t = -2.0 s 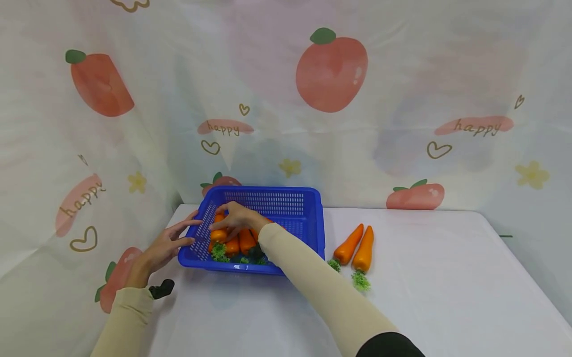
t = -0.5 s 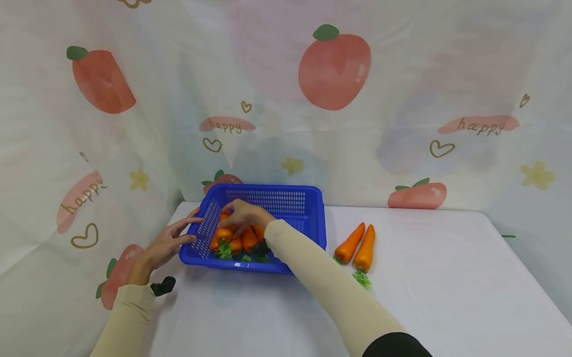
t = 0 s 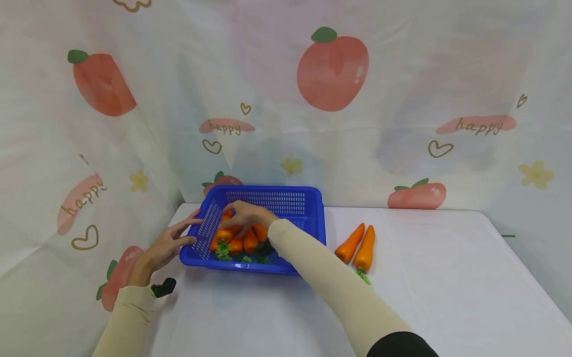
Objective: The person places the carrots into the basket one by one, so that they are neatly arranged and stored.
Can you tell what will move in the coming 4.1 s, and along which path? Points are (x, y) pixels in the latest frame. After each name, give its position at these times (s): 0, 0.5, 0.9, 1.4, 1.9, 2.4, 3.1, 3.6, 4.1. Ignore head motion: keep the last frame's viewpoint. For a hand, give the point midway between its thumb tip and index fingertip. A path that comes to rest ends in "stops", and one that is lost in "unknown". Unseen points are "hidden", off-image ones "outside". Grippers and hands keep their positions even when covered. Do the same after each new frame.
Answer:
right hand: (233, 220) (249, 217) (279, 211) (326, 219) (357, 225) (370, 234) (373, 240) stops

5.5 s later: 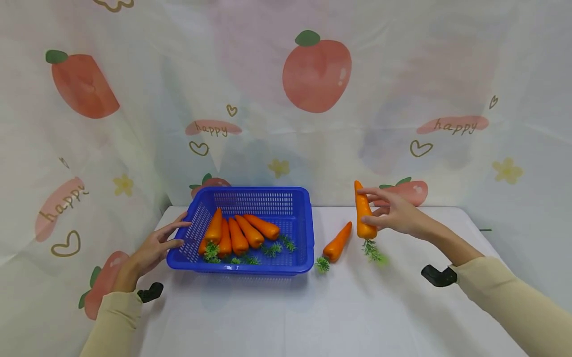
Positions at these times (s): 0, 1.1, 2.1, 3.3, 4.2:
orange carrot with green leaves: (364, 213) (277, 205) (235, 223) (227, 229) (228, 229)
right hand: (370, 206) (279, 198) (237, 214) (229, 222) (236, 214)

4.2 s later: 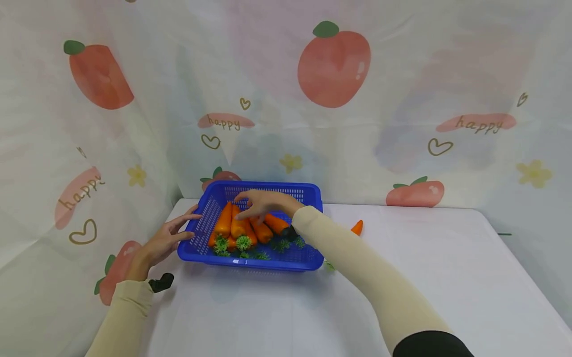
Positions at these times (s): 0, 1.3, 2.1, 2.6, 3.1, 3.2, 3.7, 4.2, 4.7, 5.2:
orange carrot with green leaves: (357, 229) (357, 229) (357, 229) (357, 229) (349, 244) (349, 244) (355, 241) (357, 241) (361, 241) (374, 230)
right hand: (246, 209) (344, 201) (372, 223) (363, 229) (354, 233) (352, 233) (354, 232) (354, 232) (357, 231) (366, 219)

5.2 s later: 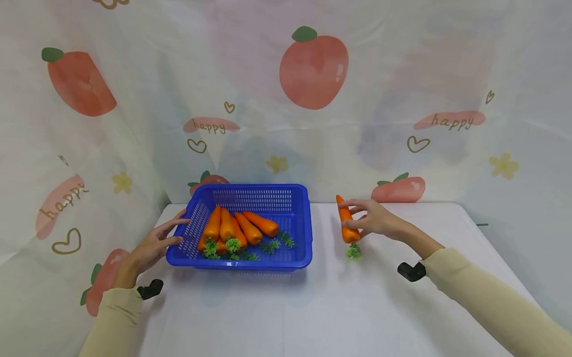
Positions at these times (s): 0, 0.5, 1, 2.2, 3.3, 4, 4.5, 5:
orange carrot with green leaves: (347, 221) (362, 208) (368, 207) (327, 197) (256, 211) (245, 219) (241, 221) (240, 223)
right hand: (351, 215) (368, 203) (373, 202) (328, 193) (255, 205) (246, 211) (241, 214) (240, 217)

